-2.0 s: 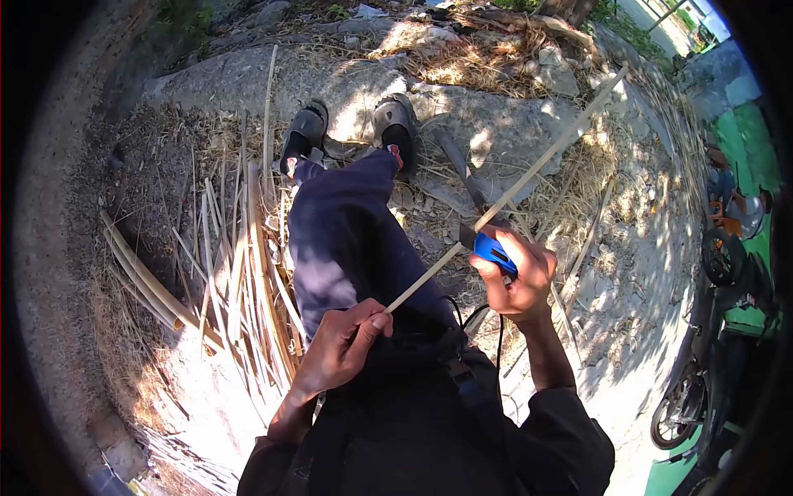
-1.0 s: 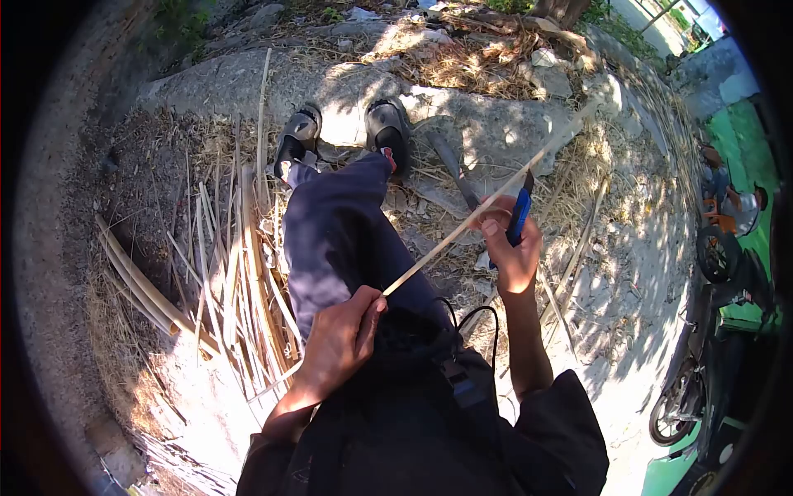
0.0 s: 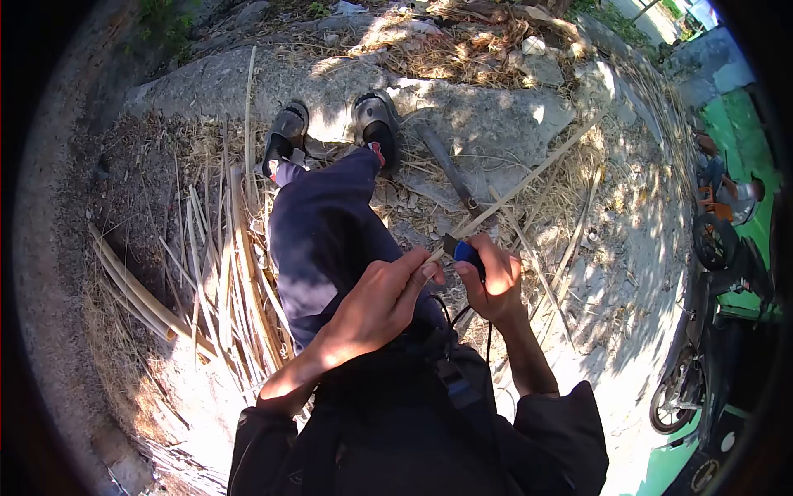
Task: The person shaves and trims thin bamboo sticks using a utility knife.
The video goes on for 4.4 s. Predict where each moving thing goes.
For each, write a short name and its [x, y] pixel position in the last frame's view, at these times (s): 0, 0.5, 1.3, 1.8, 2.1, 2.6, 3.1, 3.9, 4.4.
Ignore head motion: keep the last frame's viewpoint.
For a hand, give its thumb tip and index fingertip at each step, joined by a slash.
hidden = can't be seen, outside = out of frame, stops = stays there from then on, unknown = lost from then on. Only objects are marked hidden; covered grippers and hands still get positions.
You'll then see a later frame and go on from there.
blue utility knife: [466, 254] [474, 257] [489, 241] [516, 226] [542, 194] [544, 224] [468, 261] [465, 263] [460, 271]
thin bamboo stick: [486, 215] [484, 226] [455, 235] [445, 262] [427, 274] [383, 265] [467, 220] [466, 224] [465, 232]
left hand: [433, 269]/[435, 275] [433, 271]/[427, 300] [409, 277]/[400, 301] [388, 309]/[378, 329] [372, 324]/[361, 343] [354, 298]/[351, 313] [407, 281]/[400, 303] [409, 292]/[404, 305] [404, 295]/[409, 298]
right hand: [453, 261]/[466, 246] [452, 264]/[473, 250] [476, 243]/[486, 241] [505, 227]/[514, 230] [537, 198]/[538, 207] [534, 223]/[540, 237] [461, 274]/[465, 245] [463, 267]/[468, 247] [452, 280]/[461, 260]

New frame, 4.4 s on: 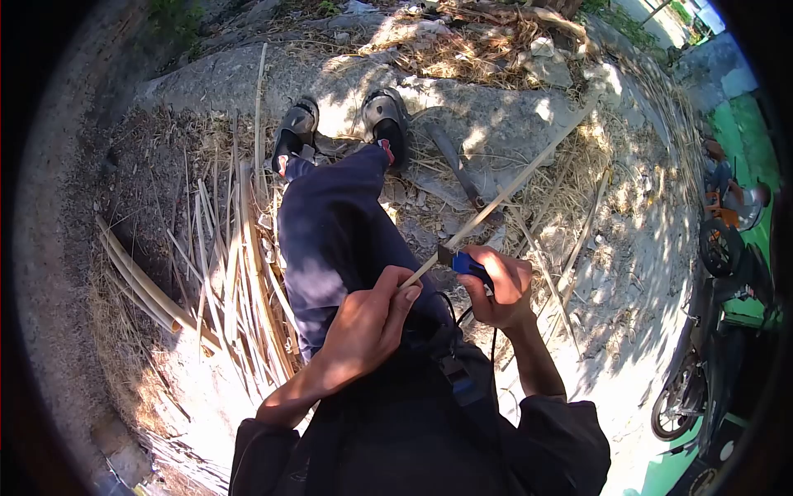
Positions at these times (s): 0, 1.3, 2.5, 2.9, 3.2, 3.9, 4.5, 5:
blue utility knife: [466, 264] [521, 210] [405, 116] [439, 136] [441, 177] [444, 176] [371, 132] [139, 257]
thin bamboo stick: [471, 224] [382, 203] [478, 78] [513, 113] [469, 122] [481, 174] [431, 127] [414, 126]
left hand: [411, 285]/[415, 288] [378, 214]/[368, 216] [407, 140]/[405, 138] [430, 150]/[427, 146] [439, 185]/[438, 191] [439, 178]/[441, 189] [379, 145]/[390, 159] outside/[160, 407]
right hand: [458, 272]/[467, 253] [515, 212]/[524, 193] [509, 157]/[511, 142] [521, 219]/[520, 205] [500, 249]/[497, 238] [499, 242]/[494, 233] [479, 216]/[466, 212] [473, 223]/[462, 216]

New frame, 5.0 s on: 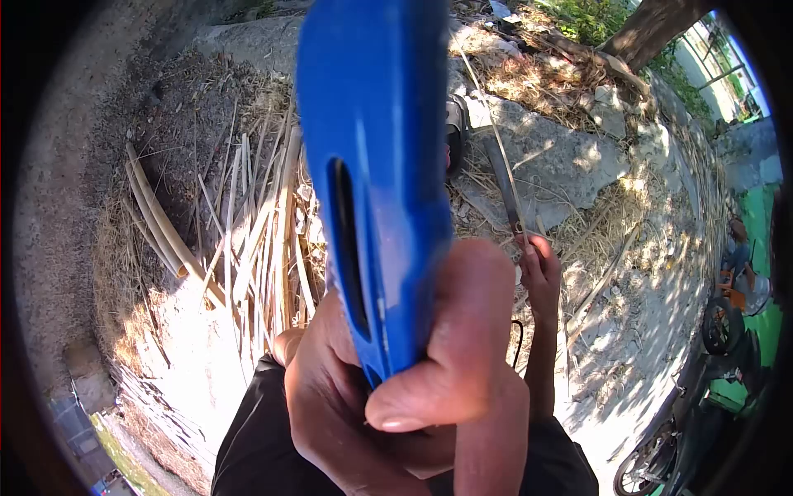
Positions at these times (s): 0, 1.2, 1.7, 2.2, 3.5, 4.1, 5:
blue utility knife: [374, 186] [419, 159] [467, 215] [486, 238] [460, 222] [414, 189] [482, 256]
thin bamboo stick: [498, 143] [440, 128] [517, 123] [495, 117] [463, 124] [482, 129] [428, 110]
left hand: outside/[480, 400] [479, 201]/[441, 187] [466, 219]/[454, 227] [481, 252]/[472, 231] [459, 237]/[446, 221] [422, 204]/[415, 205] [489, 276]/[474, 251]
right hand: [529, 247]/[520, 238] [514, 270]/[508, 244] [541, 247]/[518, 228] [533, 264]/[521, 241] [522, 298]/[507, 283] [526, 298]/[508, 285] [521, 292]/[506, 279]

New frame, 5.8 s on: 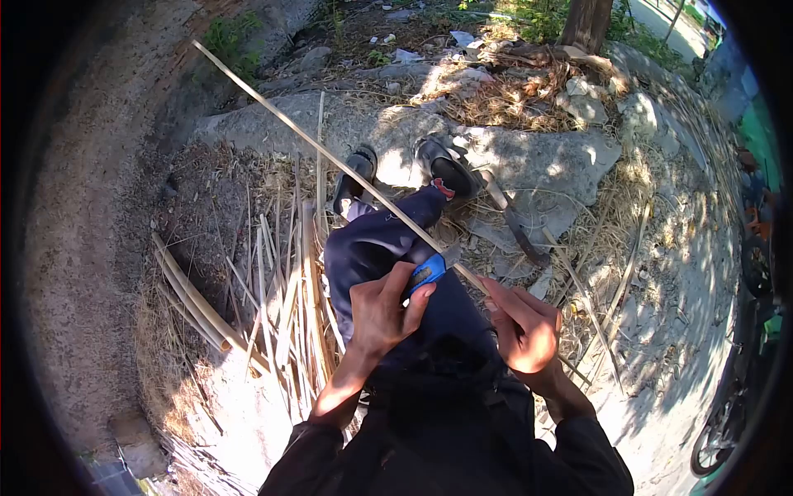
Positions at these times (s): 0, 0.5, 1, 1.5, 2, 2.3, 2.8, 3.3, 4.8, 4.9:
blue utility knife: [425, 273] [435, 288] [445, 298] [449, 299] [441, 287] [438, 285] [357, 226] [305, 218] [434, 287] [407, 264]
thin bamboo stick: [365, 185] [353, 173] [359, 168] [365, 170] [372, 169] [377, 173] [378, 213] [414, 195] [373, 185] [377, 197]
left hand: [436, 284]/[418, 279] [442, 299]/[426, 288] [451, 309]/[436, 297] [453, 310]/[437, 295] [446, 298]/[426, 289] [444, 296]/[423, 288] [360, 234]/[348, 241] [306, 225]/[310, 245] [439, 293]/[418, 291] [412, 269]/[394, 274]
right hand: [497, 304]/[485, 276] [494, 302]/[478, 284] [492, 309]/[479, 295] [496, 310]/[486, 297] [498, 312]/[486, 300] [498, 313]/[483, 303] [499, 334]/[485, 325] [525, 332]/[512, 322] [499, 315]/[485, 295] [501, 320]/[486, 299]

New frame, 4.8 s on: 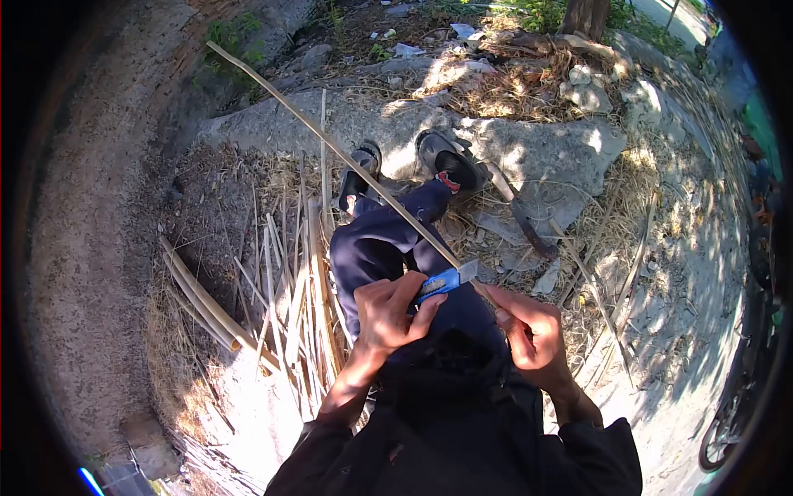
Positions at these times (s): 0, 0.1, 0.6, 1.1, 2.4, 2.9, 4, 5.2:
blue utility knife: [437, 284] [409, 261] [328, 215] [342, 232] [429, 273] [346, 215] [405, 275] [435, 297]
thin bamboo stick: [372, 182] [376, 194] [375, 228] [389, 210] [386, 186] [381, 222] [376, 185] [362, 194]
left hand: [442, 289]/[421, 288] [414, 266]/[397, 271] [333, 223]/[324, 232] [371, 233]/[361, 250] [437, 281]/[412, 281] [352, 225]/[342, 240] [407, 288]/[402, 283] [449, 309]/[412, 303]
right hand: [503, 311]/[488, 290] [505, 317]/[490, 295] [510, 340]/[497, 321] [508, 320]/[496, 300] [493, 314]/[483, 290] [498, 333]/[489, 314] [482, 285]/[465, 271] [479, 296]/[473, 286]

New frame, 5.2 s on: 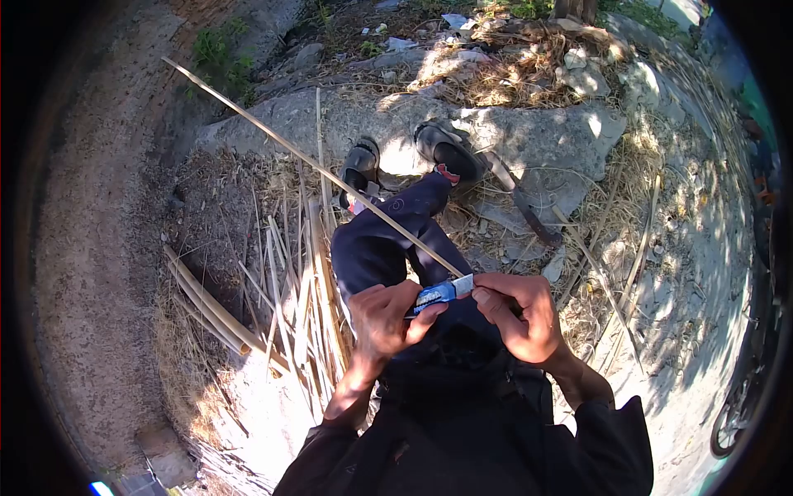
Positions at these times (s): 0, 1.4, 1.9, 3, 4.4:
blue utility knife: [435, 295] [389, 260] [330, 218] [278, 224] [308, 194]
thin bamboo stick: [353, 193] [355, 199] [366, 217] [582, 147] [397, 200]
left hand: [450, 307]/[412, 302] [389, 265]/[363, 275] [335, 225]/[316, 238] [274, 223]/[286, 243] [346, 189]/[328, 204]
right hand: [479, 293]/[473, 282] [492, 314]/[478, 315] [496, 335]/[486, 334] [595, 244]/[591, 238] [527, 277]/[520, 276]

